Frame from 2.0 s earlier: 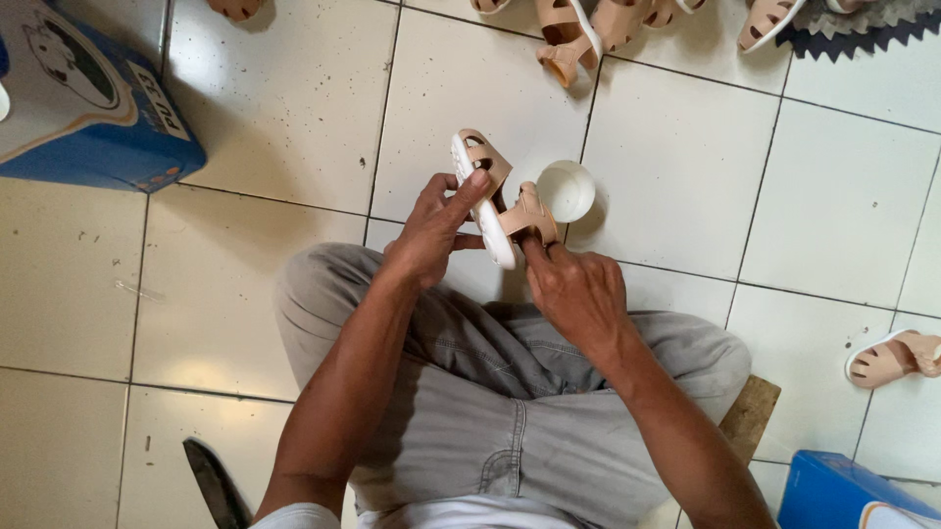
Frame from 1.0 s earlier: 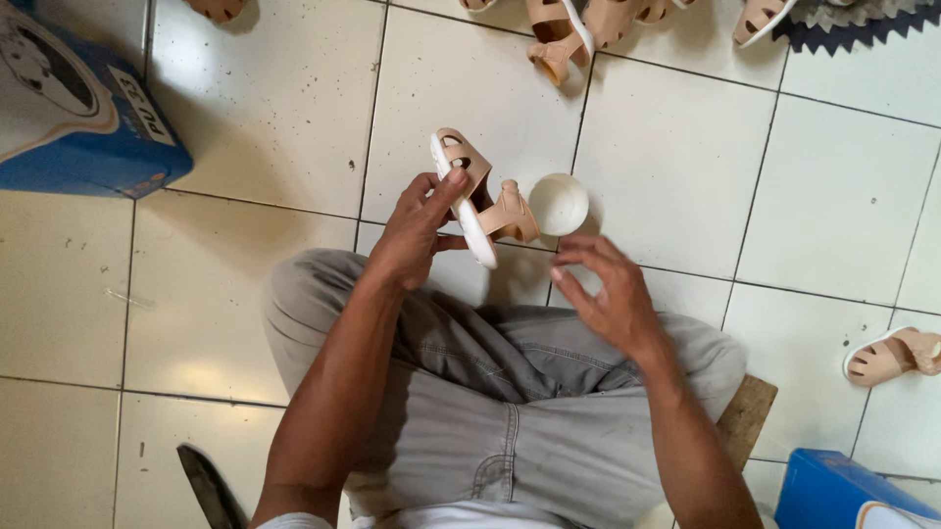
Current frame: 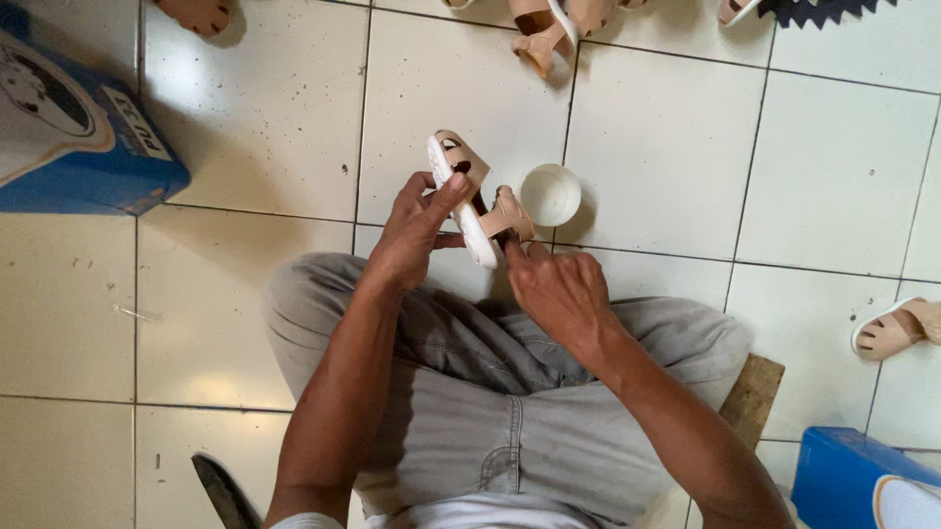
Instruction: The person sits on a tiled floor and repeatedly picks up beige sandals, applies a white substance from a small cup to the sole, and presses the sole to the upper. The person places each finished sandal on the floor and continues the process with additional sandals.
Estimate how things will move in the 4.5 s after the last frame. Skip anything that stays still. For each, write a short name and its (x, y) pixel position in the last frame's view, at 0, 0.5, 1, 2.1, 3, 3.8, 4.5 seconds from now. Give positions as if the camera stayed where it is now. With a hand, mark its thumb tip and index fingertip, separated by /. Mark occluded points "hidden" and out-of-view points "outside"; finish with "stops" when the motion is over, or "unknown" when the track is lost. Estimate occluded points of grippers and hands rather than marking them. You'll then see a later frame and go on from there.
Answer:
beige sandal with white sole: (475, 198) (465, 195) (474, 196) (486, 206) (504, 284) (900, 270) (927, 291)
left hand: (459, 179)/(458, 185) (445, 167)/(455, 178) (457, 175)/(458, 182) (468, 189)/(467, 187) (512, 244)/(499, 226) (473, 171)/(473, 171) (467, 146)/(454, 161)
right hand: (521, 268)/(517, 243) (524, 225)/(543, 200) (529, 272)/(518, 236) (528, 278)/(524, 255) (537, 278)/(543, 221) (900, 294)/outside (873, 283)/outside

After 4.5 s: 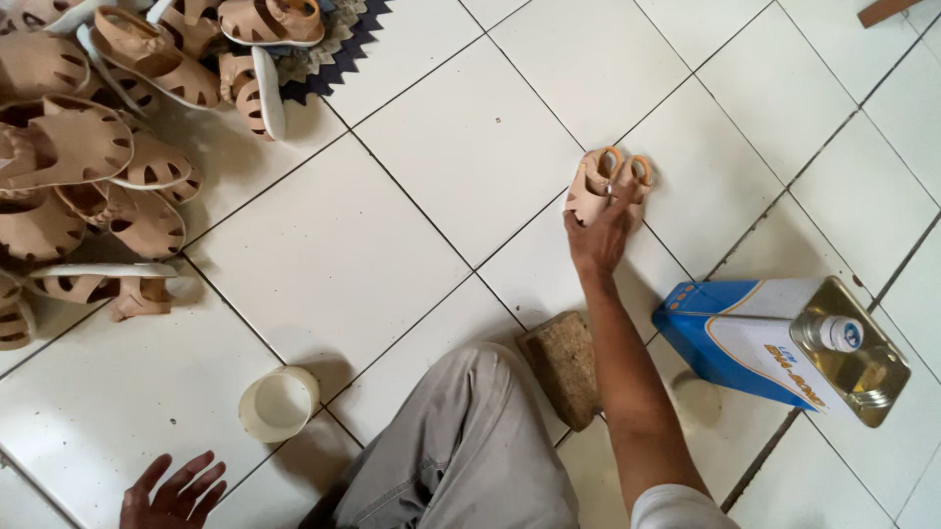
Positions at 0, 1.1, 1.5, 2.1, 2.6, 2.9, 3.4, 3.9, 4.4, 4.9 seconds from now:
beige sandal with white sole: (256, 90) (270, 141) (235, 424) (184, 467) (223, 449) (228, 449) (238, 448) (236, 457) (250, 456) (245, 468)
left hand: (132, 456)/(166, 446) (150, 478)/(186, 446) outside/(172, 466) outside outside/(122, 490) outside/(134, 494) outside/(167, 504) outside/(160, 505) outside/(173, 498) outside/(162, 514)
right hand: (563, 207)/(645, 171) (245, 162)/(290, 125) (253, 467)/(244, 418) outside (168, 520)/(131, 485) (181, 527)/(118, 504) (180, 493)/(141, 458) (283, 460)/(306, 417) outside outside/(152, 501)

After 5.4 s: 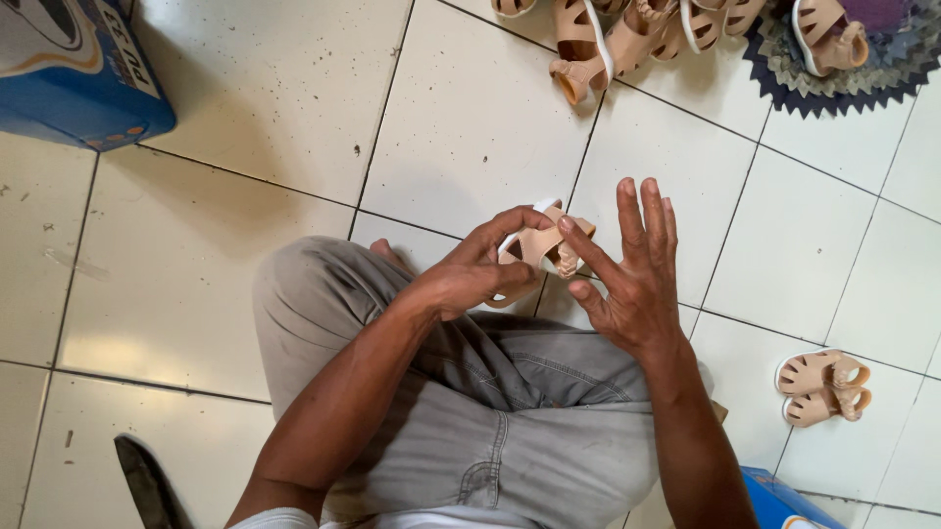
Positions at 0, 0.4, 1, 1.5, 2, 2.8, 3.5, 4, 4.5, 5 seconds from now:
beige sandal with white sole: (538, 248) (538, 247) (538, 249) (540, 249) (544, 236) (531, 210) (505, 190) (518, 195) stops
left hand: (533, 274)/(552, 232) (535, 275)/(549, 235) (530, 278)/(549, 235) (534, 281)/(552, 234) (539, 242)/(539, 195) (526, 226)/(524, 179) (500, 183)/(485, 186) (523, 189)/(490, 185) stops
right hand: (566, 285)/(560, 227) (565, 299)/(558, 240) (557, 299)/(556, 230) (595, 246)/(625, 194) (568, 254)/(633, 195) (565, 264)/(587, 225) (554, 291)/(558, 280) (551, 287)/(545, 243) (540, 269)/(541, 242) (555, 292)/(547, 255)

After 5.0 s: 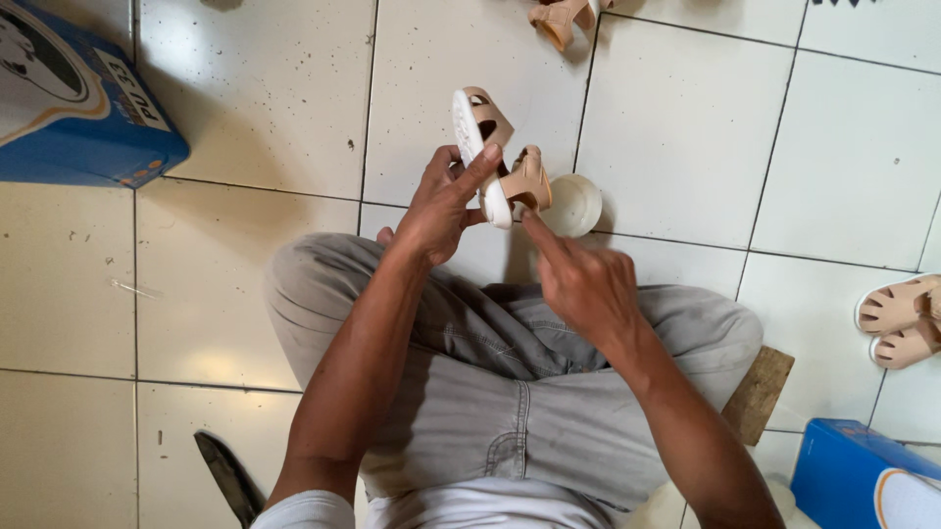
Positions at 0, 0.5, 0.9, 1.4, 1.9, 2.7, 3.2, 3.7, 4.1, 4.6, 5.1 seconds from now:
beige sandal with white sole: (497, 156) (494, 149) (500, 156) (500, 159) (502, 161) (500, 156) (502, 160) (535, 208) (532, 260) (558, 257) (895, 245)
left hand: (492, 149)/(479, 153) (473, 136)/(484, 151) (491, 150)/(483, 150) (494, 153)/(487, 152) (495, 156)/(482, 152) (491, 152)/(485, 151) (496, 156)/(486, 151) (511, 184)/(529, 175) (539, 249)/(538, 216) (543, 230)/(517, 182) (543, 180)/(510, 148)
right hand: (550, 251)/(534, 214) (540, 230)/(571, 222) (552, 259)/(545, 226) (541, 228)/(535, 201) (544, 239)/(540, 214) (554, 258)/(554, 229) (548, 237)/(545, 211) (579, 200)/(618, 133) (565, 254)/(575, 191) (607, 252)/(640, 179) (924, 248)/outside

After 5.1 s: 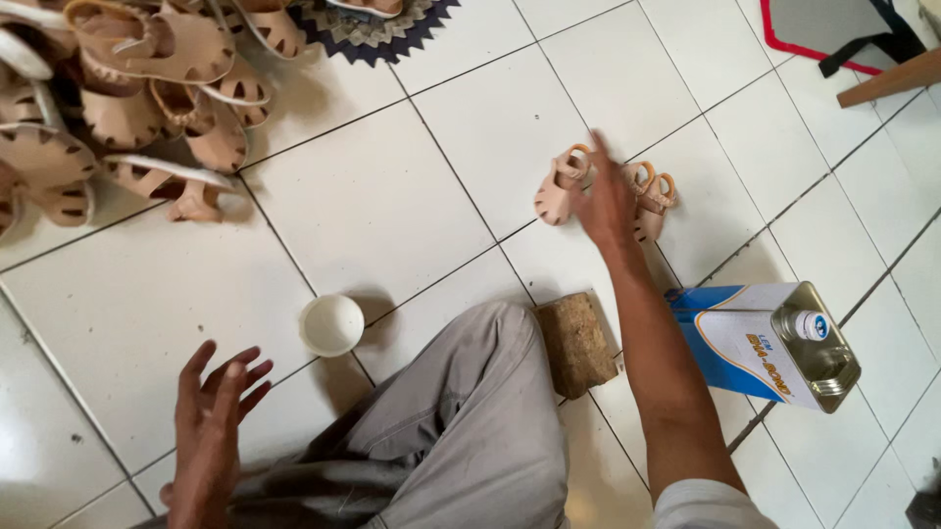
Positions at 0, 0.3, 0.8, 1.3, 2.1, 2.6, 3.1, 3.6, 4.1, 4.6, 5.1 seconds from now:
beige sandal with white sole: (562, 185) (578, 187) (599, 176) (592, 188) stops
beige sandal with white sole: (171, 187) (171, 187) (171, 187) (171, 187) (302, 338) (311, 339) (292, 357) (282, 373) (297, 392) (301, 395) (310, 406)
left hand: (237, 364)/(208, 347) (226, 355)/(207, 347) (235, 354)/(213, 345) (235, 358)/(238, 360) (276, 413)/(254, 387) (294, 421)/(275, 389) (278, 424)/(254, 395) (264, 446)/(240, 403) (269, 477)/(257, 417) (273, 484)/(264, 426) (274, 503)/(276, 436)
right hand: (570, 180)/(596, 121) (570, 191)/(644, 167) (572, 176)/(636, 141) (274, 215)/(270, 135) (232, 323)/(226, 280) (272, 356)/(264, 299) (321, 382)/(325, 325) (329, 398)/(330, 371) (271, 477)/(244, 417) (294, 462)/(258, 405) (302, 463)/(266, 409)

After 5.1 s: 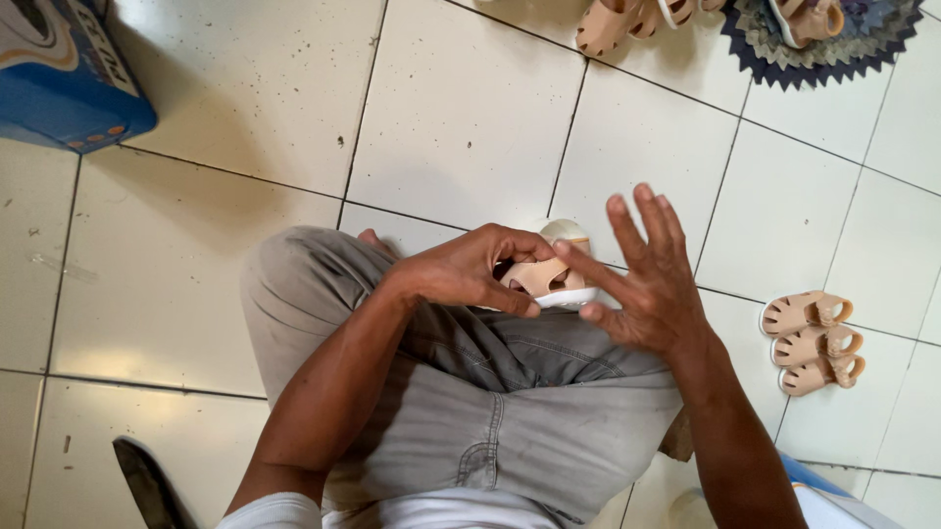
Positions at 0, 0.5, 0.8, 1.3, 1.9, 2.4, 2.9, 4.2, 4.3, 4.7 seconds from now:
beige sandal with white sole: (547, 275) (549, 275) (545, 279) (541, 268) (538, 234) (517, 216) (520, 182) (530, 198) (529, 198) (526, 189)
left hand: (534, 321)/(564, 278) (535, 320)/(562, 280) (532, 325)/(559, 288) (528, 279)/(508, 282) (500, 178)/(515, 197) (500, 166)/(503, 173) (492, 130)/(504, 125) (512, 153)/(518, 143) (513, 152)/(519, 144) (503, 144)/(511, 129)
right hand: (581, 314)/(565, 253) (601, 328)/(574, 266) (583, 324)/(558, 263) (582, 259)/(595, 201) (614, 256)/(658, 198) (553, 269)/(589, 223) (538, 233)/(563, 205) (567, 256)/(558, 243) (568, 256)/(560, 245) (599, 271)/(593, 240)

